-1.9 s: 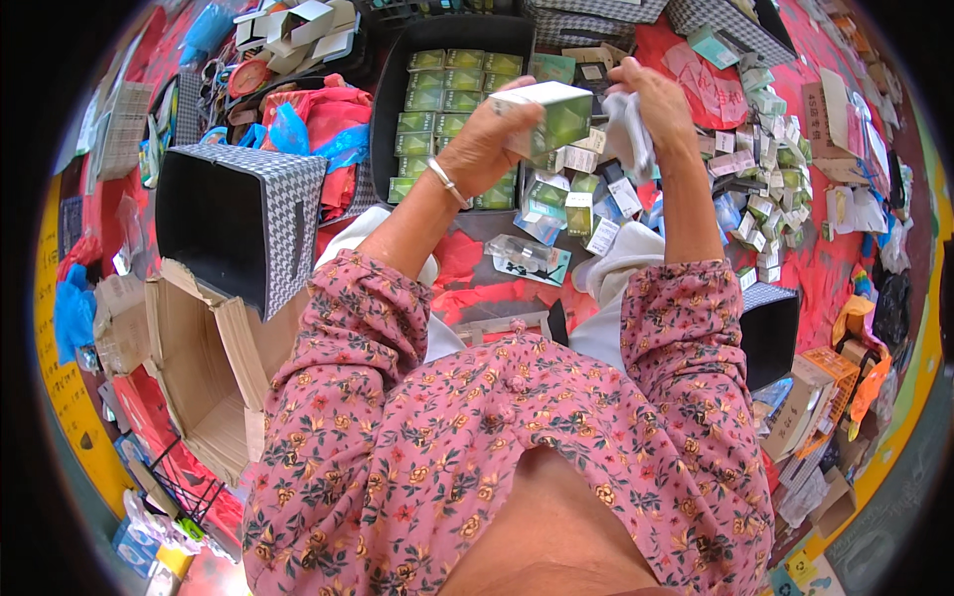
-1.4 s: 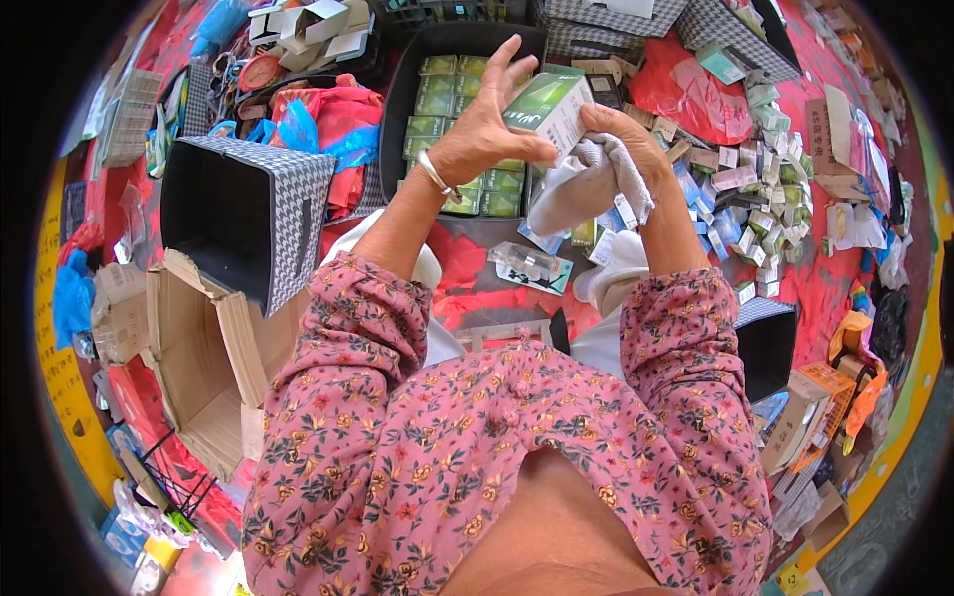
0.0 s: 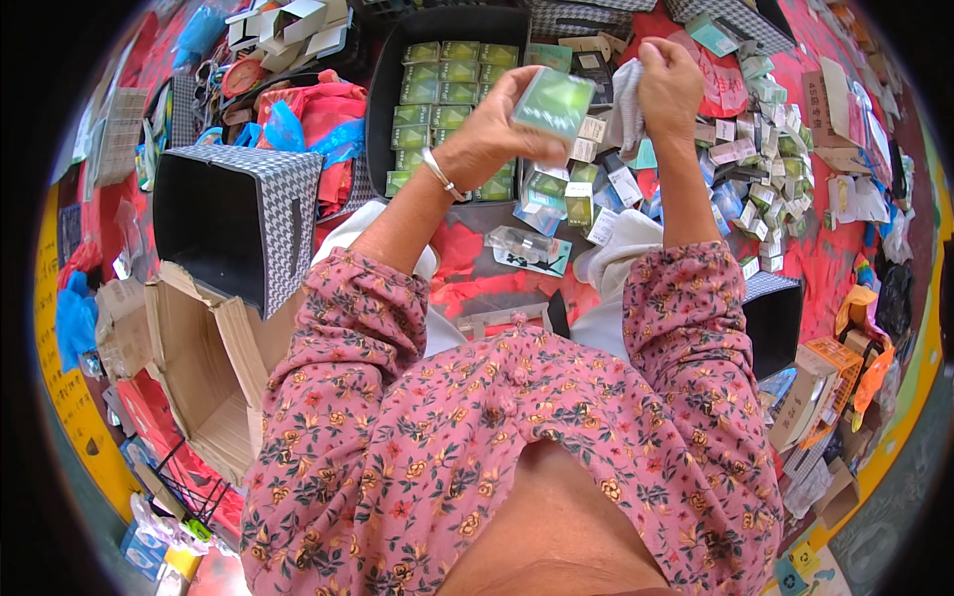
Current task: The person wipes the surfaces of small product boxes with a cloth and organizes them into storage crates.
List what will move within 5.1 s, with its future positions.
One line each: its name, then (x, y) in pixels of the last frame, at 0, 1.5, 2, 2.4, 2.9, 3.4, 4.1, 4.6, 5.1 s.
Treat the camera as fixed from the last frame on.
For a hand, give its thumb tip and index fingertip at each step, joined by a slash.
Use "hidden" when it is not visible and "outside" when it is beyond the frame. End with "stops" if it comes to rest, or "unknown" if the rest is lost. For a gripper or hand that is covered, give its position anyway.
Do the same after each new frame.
light grey wiping cloth: (626, 107) (564, 139) (560, 158) (558, 168) (556, 177) (641, 152) (617, 194) (592, 185) (586, 109)
green and white product box: (553, 107) (517, 138) (466, 123) (481, 178) (482, 182) (489, 192) stops
left hand: (558, 139)/(552, 78) (556, 155)/(544, 110) (509, 108)/(503, 111) (467, 90)/(418, 62) (476, 96)/(444, 67) (472, 89)/(450, 66) (489, 87)/(481, 74) (524, 92)/(563, 109) (531, 101)/(571, 126)
right hand: (644, 43)/(645, 41) (553, 69)/(556, 61) (504, 132)/(512, 84) (511, 183)/(514, 162) (502, 187)/(508, 180) (619, 139)/(636, 138) (590, 167)/(610, 162) (565, 74)/(580, 100) (579, 46)/(586, 40)

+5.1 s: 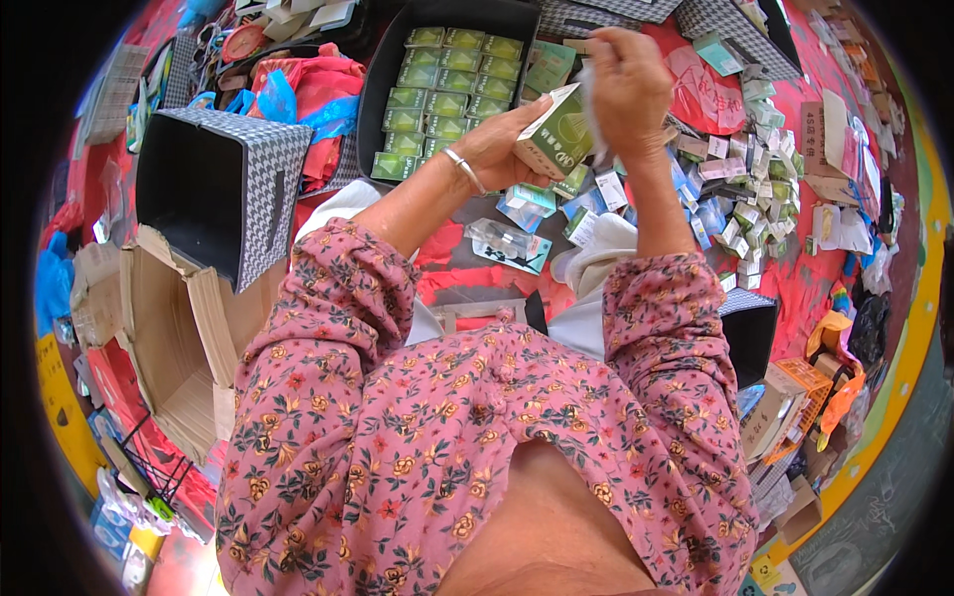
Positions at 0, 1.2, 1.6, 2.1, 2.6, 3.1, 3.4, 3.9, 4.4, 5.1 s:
light grey wiping cloth: (593, 107) (571, 168) (587, 163) (613, 115) (560, 170) (543, 177) (557, 157) (534, 153) (605, 206) (541, 154)
green and white product box: (558, 134) (553, 91) (534, 114) (551, 130) (524, 81) (485, 140) (491, 144) (492, 157) stops
left hand: (539, 93)/(574, 123) (555, 96)/(538, 65) (525, 65)/(567, 101) (542, 86)/(565, 91) (508, 60)/(508, 50) (412, 38)/(415, 31) (420, 39)/(424, 32) (427, 47)/(421, 38) (431, 49)/(436, 39) (430, 42)/(437, 33)
right hand: (595, 46)/(603, 41) (580, 73)/(570, 78) (566, 66)/(558, 82) (630, 46)/(634, 46) (542, 88)/(548, 83) (491, 153)/(506, 126) (509, 160)/(508, 146) (511, 122)/(505, 108) (597, 185)/(608, 186) (519, 129)/(520, 120)

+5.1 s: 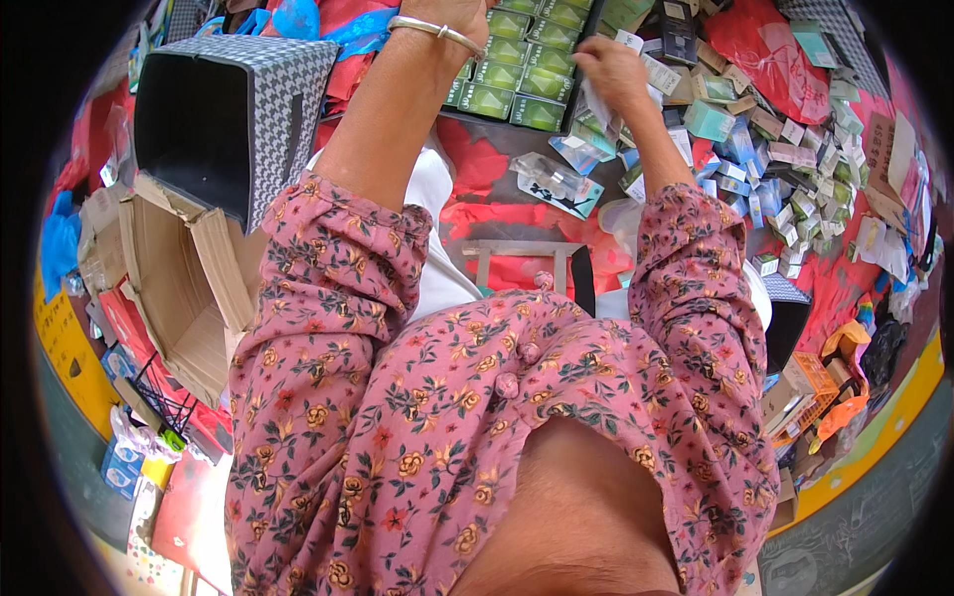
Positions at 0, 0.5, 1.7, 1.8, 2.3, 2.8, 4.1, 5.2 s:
light grey wiping cloth: (602, 92) (619, 90) (632, 159) (629, 152) (684, 144) (654, 112) (715, 87) (628, 84)
green and white product box: hidden hidden hidden hidden (667, 114) (659, 29) (626, 38) (615, 26)
left hand: outside outside outside outside outside (651, 87)/outside outside/(654, 16) outside
right hand: (581, 61)/(582, 51) (547, 89)/(536, 80) (629, 119)/(647, 136) (627, 118)/(647, 133) (682, 103)/(682, 109) (707, 38)/(655, 30) (744, 13)/(722, 27) (678, 7)/(662, 2)

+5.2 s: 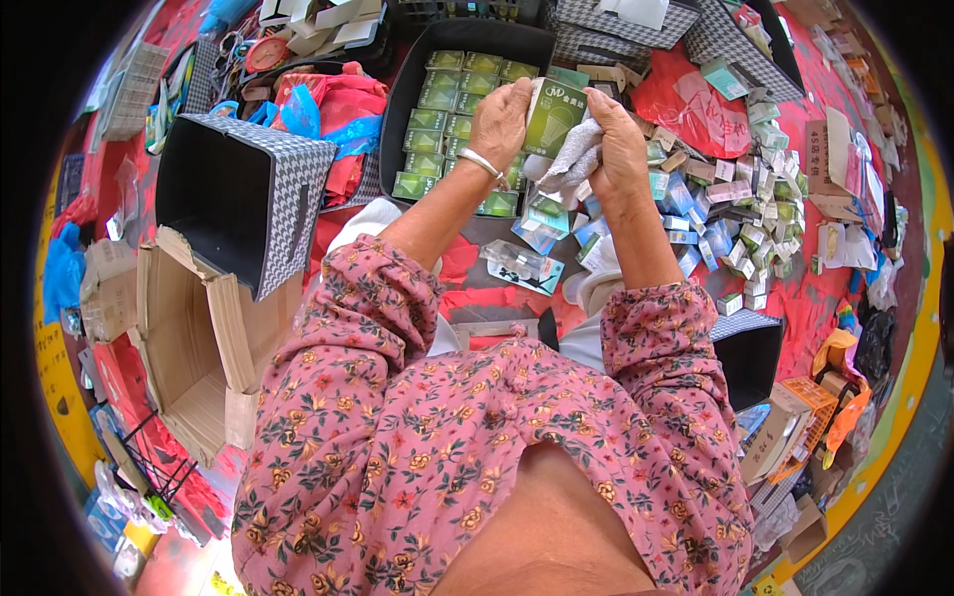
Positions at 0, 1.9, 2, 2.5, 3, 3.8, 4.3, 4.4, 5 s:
light grey wiping cloth: (569, 164) (627, 111) (609, 92) (626, 86) (586, 156) (610, 119) (622, 111) (592, 123) (575, 134)
green and white product box: (555, 119) (555, 87) (559, 88) (564, 90) (523, 67) (568, 81) (563, 90) (556, 90) (505, 79)
left hand: (531, 80)/(548, 94) (514, 74)/(559, 80) (519, 73)/(563, 78) (512, 72)/(565, 84) (475, 49)/(539, 59) (503, 66)/(563, 78) (511, 72)/(561, 80) (517, 75)/(557, 84) (497, 65)/(522, 78)
right hand: (598, 93)/(587, 91) (679, 78)/(667, 72) (612, 79)/(616, 64) (654, 65)/(649, 59) (597, 114)/(589, 106) (640, 85)/(631, 81) (627, 74)/(631, 82) (582, 89)/(598, 86) (603, 93)/(608, 84)

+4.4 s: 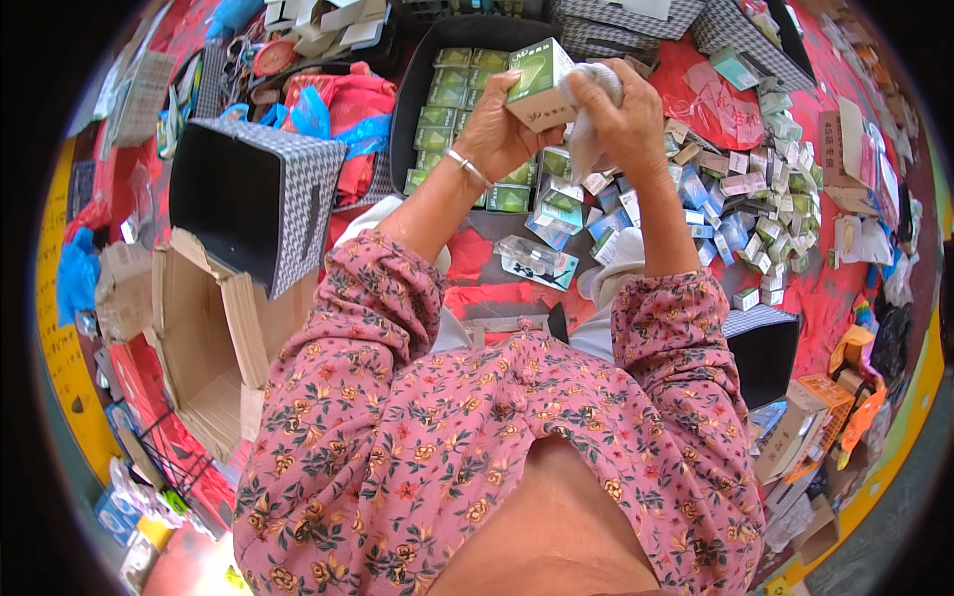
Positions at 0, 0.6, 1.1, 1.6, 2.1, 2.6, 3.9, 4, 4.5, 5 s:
light grey wiping cloth: (590, 116) (577, 128) (565, 122) (562, 165) (567, 168) (574, 184) (621, 198) (618, 206) (665, 179) (609, 192)
green and white product box: (543, 85) (505, 73) (502, 80) (505, 103) (504, 151) (517, 159) (522, 150) stops
green and white product box: hidden hidden hidden hidden hidden hidden (625, 152) (624, 156) (643, 113) (558, 110)
left hand: (512, 72)/(554, 79) (493, 63)/(519, 75) (527, 91)/(523, 98) (444, 61)/(447, 61) (434, 58)/(437, 50) (439, 57)/(444, 52) (444, 70)/(447, 62) (440, 67)/(444, 62) (505, 78)/(514, 82) (505, 64)/(582, 85)
right hand: (578, 82)/(594, 78) (602, 85)/(607, 76) (524, 105)/(544, 74) (534, 118)/(547, 103) (503, 160)/(507, 132) (510, 172)/(509, 159) (610, 169)/(629, 162) (606, 171)/(622, 166) (652, 137)/(656, 121) (579, 138)/(587, 91)

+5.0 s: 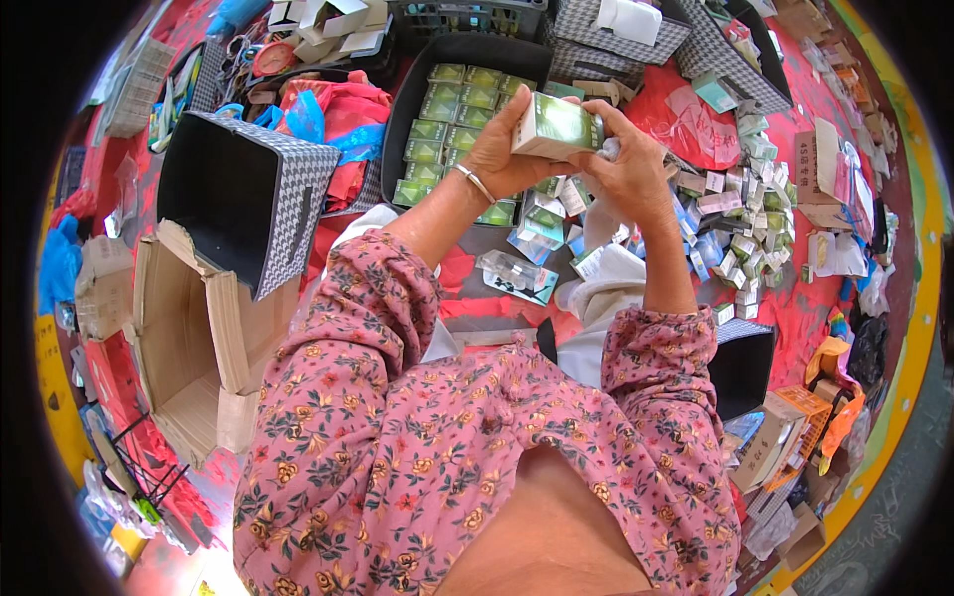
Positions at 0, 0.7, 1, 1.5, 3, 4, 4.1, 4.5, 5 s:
light grey wiping cloth: (602, 206) (629, 167) (600, 175) (609, 178) (637, 151) (550, 189) (540, 191) (552, 185) (544, 184)
green and white product box: (558, 128) (567, 142) (562, 130) (537, 116) (542, 136) (509, 135) (494, 144) (480, 148) (482, 164)
left hand: (513, 81)/(580, 106) (538, 96)/(574, 109) (572, 174)/(544, 67) (565, 140)/(508, 62) (522, 96)/(557, 112) (441, 81)/(429, 65) (437, 80)/(424, 66) (434, 81)/(427, 68) (446, 85)/(440, 70)
right hand: (577, 155)/(586, 111) (655, 96)/(665, 96) (633, 90)/(629, 97) (615, 97)/(610, 116) (651, 87)/(644, 103) (517, 148)/(538, 121) (500, 158)/(516, 129) (486, 166)/(492, 140) (520, 148)/(520, 136)

